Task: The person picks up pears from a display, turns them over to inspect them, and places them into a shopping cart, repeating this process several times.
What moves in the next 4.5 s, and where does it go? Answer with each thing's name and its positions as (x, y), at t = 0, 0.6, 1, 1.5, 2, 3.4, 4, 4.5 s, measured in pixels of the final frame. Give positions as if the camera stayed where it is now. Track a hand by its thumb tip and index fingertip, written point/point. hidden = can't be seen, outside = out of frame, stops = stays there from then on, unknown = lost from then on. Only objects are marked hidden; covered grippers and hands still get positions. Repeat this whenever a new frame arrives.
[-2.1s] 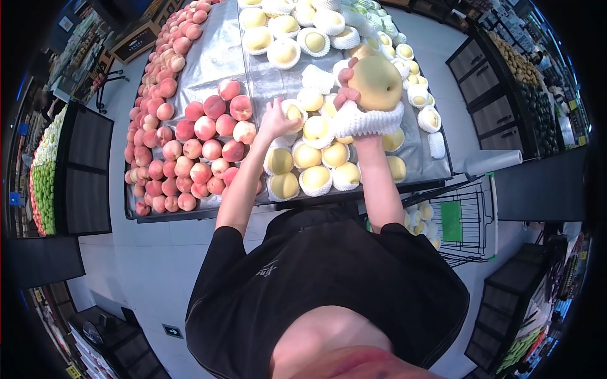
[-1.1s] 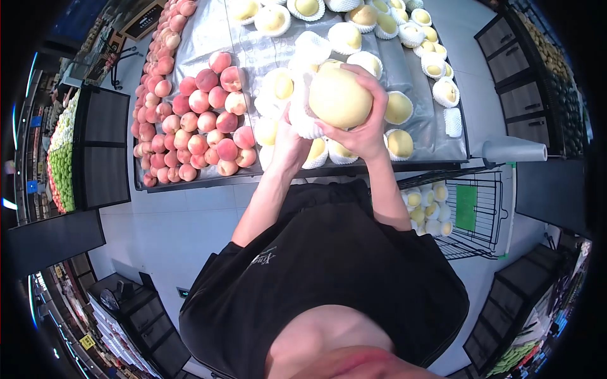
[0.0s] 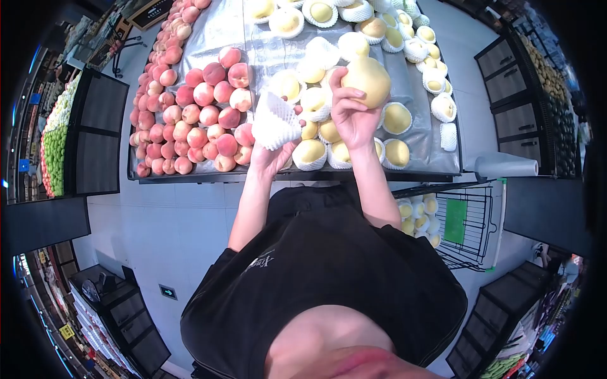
large yellow pear: (366, 83) (294, 102) (241, 109) (273, 109) (274, 125) (254, 138) (266, 135) (271, 131)
white foam net sleeve: (276, 121) (252, 126) (234, 134) (242, 129) (258, 133) (255, 140) (271, 136) (273, 132)
left hand: (265, 116)/(285, 99) (247, 124)/(261, 111) (228, 132)/(242, 119) (227, 126)/(241, 117) (242, 125)/(251, 115) (256, 155)/(244, 124) (261, 148)/(241, 113) (277, 145)/(262, 111)
right hand: (390, 87)/(353, 67) (307, 118)/(311, 71) (234, 127)/(236, 91) (287, 94)/(271, 88) (285, 111)/(269, 108) (254, 126)/(255, 110) (291, 119)/(272, 113) (287, 124)/(283, 110)

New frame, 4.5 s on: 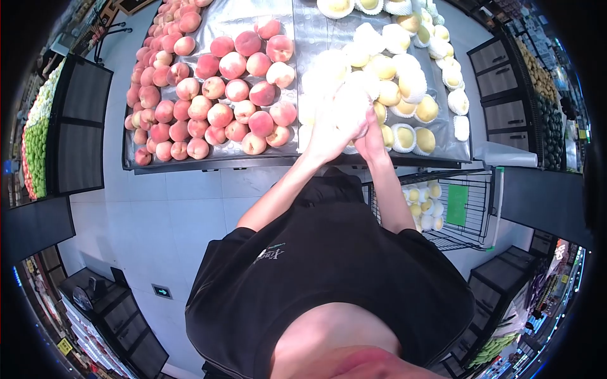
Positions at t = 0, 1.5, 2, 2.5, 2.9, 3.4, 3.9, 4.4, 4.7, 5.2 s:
large yellow pear: (349, 109) (419, 162) (440, 168) (432, 183) (431, 244) (367, 295) (417, 306) (444, 309) (457, 302) (462, 270)
white foam net sleeve: (351, 110) (418, 170) (439, 175) (433, 191) (431, 251) (366, 299) (415, 310) (443, 312) (457, 303) (462, 272)
yellow pear in foam net: hidden (336, 76) (357, 90) (394, 187) (383, 221) (332, 271) (390, 299) (428, 300) (434, 287) (428, 245)
left hand: (363, 123)/(341, 86) (353, 88)/(332, 61) (343, 97)/(348, 78) (394, 191)/(393, 161) (357, 225)/(388, 199) (312, 273)/(337, 256) (381, 300)/(402, 287) (432, 300)/(435, 291) (440, 289)/(438, 275) (430, 241)/(429, 234)
right hand: (371, 104)/(354, 89) (441, 163)/(420, 146) (461, 166)/(439, 146) (461, 173)/(430, 151) (459, 233)/(429, 213) (390, 293)/(363, 267) (434, 305)/(423, 289) (455, 308)/(453, 295) (460, 302)/(464, 289) (470, 269)/(461, 259)

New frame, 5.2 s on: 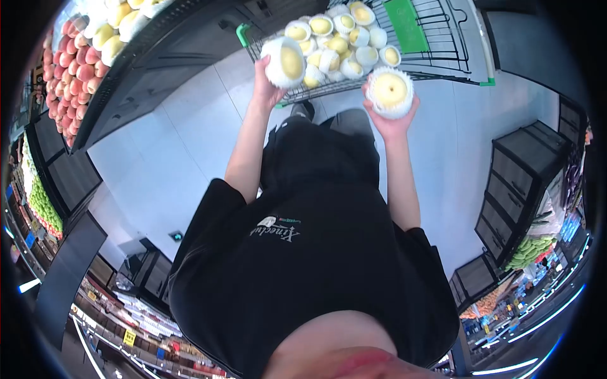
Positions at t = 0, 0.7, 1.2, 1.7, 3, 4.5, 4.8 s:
large yellow pear: (390, 92) (317, 34) (315, 36) (319, 38) hidden hidden hidden
white foam net sleeve: (390, 98) (315, 36) (312, 38) (316, 40) hidden hidden hidden
yellow pear in foam net: (284, 63) (303, 53) (302, 56) (307, 55) hidden hidden hidden
left hand: (264, 54)/(287, 48) (312, 50)/(293, 53) (313, 51)/(292, 59) (303, 56)/(292, 60) (262, 190)/(264, 187) (184, 174)/(187, 173) (174, 127)/(177, 126)
right hand: (416, 92)/(384, 73) (316, 42)/(316, 28) (310, 44)/(315, 31) (324, 44)/(330, 34) (353, 122)/(360, 124) (193, 115)/(198, 113) (169, 102)/(173, 96)

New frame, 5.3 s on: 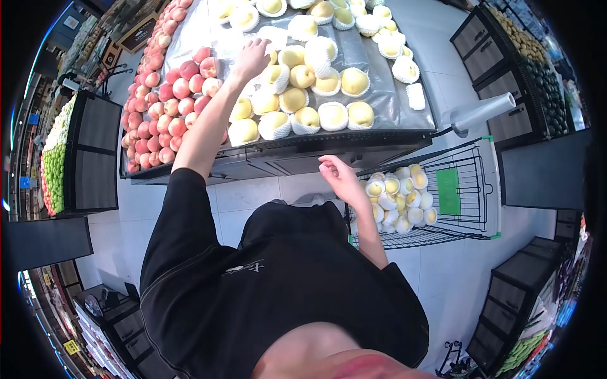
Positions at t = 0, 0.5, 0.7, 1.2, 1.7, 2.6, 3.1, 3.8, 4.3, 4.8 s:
white foam net sleeve: (272, 38) (278, 62) (285, 91) (312, 107) (302, 107) (283, 65) (285, 65) (282, 74) (251, 81) (234, 86)
yellow pear: (268, 57) (268, 57) (268, 57) (267, 59) (229, 52) (248, 73) (275, 73) (276, 75) (245, 82) (225, 89)
left hand: (267, 57)/(269, 43) (267, 66)/(264, 65) (268, 99)/(264, 90) (256, 64)/(269, 48) (209, 53)/(226, 39) (233, 71)/(244, 53) (252, 66)/(274, 61) (249, 75)/(275, 67) (226, 86)/(248, 75) (210, 101)/(196, 92)
right hand: (322, 169)/(322, 161) (305, 126)/(301, 121) (275, 99)/(276, 90) (298, 100)/(304, 92) (293, 99)/(297, 90) (267, 67)/(261, 45) (268, 68)/(275, 49) (275, 79)/(280, 63) (236, 92)/(241, 80) (213, 93)/(231, 78)

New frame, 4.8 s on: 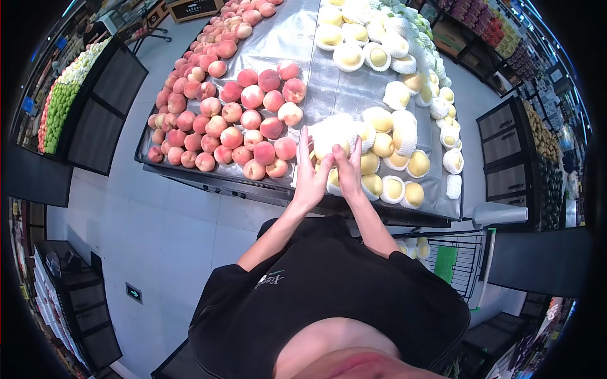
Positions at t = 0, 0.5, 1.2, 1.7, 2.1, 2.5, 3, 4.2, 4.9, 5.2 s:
white foam net sleeve: (335, 135) (330, 168) (322, 159) (323, 163) (317, 161) (352, 154) (426, 164) (433, 166) (399, 188) (398, 234)
yellow pear: (333, 138) (329, 172) (325, 162) (324, 166) (318, 164) (353, 157) (426, 164) (433, 166) (397, 191) (396, 237)
yellow pear in foam net: (396, 95) (396, 95) (396, 95) (396, 95) (396, 95) (396, 95) (396, 95) (418, 97) (389, 166) (367, 185)
left hand: (331, 155)/(307, 130) (328, 191)/(317, 163) (316, 176)/(292, 140) (328, 187)/(318, 149) (324, 180)/(309, 146) (359, 175)/(345, 136) (419, 178)/(437, 146) (411, 84)/(426, 91) (373, 187)/(404, 166) (348, 173)/(379, 168)
right hand: (335, 146)/(345, 132) (337, 183)/(341, 161) (339, 177)/(343, 150) (331, 178)/(341, 152) (322, 171)/(330, 152) (378, 162)/(365, 144) (440, 169)/(414, 152) (449, 173)/(430, 155) (417, 192)/(399, 177) (415, 245)/(397, 221)

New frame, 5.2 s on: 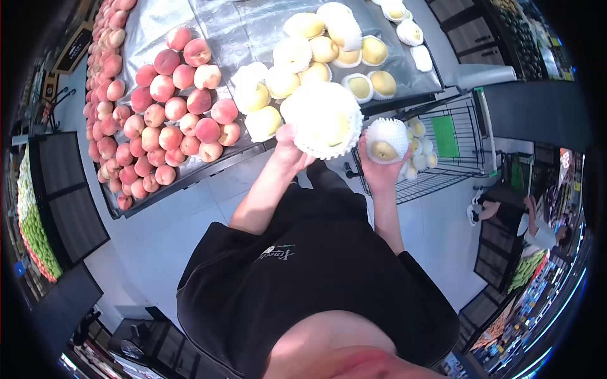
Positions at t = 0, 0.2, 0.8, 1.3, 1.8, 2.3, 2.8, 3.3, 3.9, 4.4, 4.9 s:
white foam net sleeve: (387, 139) (408, 171) (439, 237) (451, 258) (463, 220) (447, 175) (408, 168) (380, 178) hidden hidden hidden
yellow pear: (386, 143) (407, 174) (437, 239) (454, 257) (462, 222) (447, 175) (408, 166) (380, 178) hidden hidden hidden
yellow pear in foam net: (324, 119) (354, 139) (426, 262) (432, 263) (432, 184) (404, 157) (388, 154) (373, 153) hidden hidden hidden
left hand: (292, 123)/(329, 87) (310, 129)/(372, 115) (427, 251)/(453, 247) (428, 265)/(452, 249) (432, 177)/(434, 174) (408, 155)/(402, 150) (395, 166)/(388, 149) (379, 162)/(387, 155) (389, 159)/(391, 146) (345, 224)/(340, 220) (349, 238)/(345, 237)
right hand: (411, 144)/(379, 126) (430, 179)/(404, 152) (454, 253)/(439, 216) (449, 270)/(462, 242) (473, 228)/(464, 211) (457, 174)/(445, 167) (409, 170)/(405, 160) (377, 173)/(382, 173) (367, 169)/(363, 175) (406, 181)/(402, 182) (420, 224)/(419, 224)

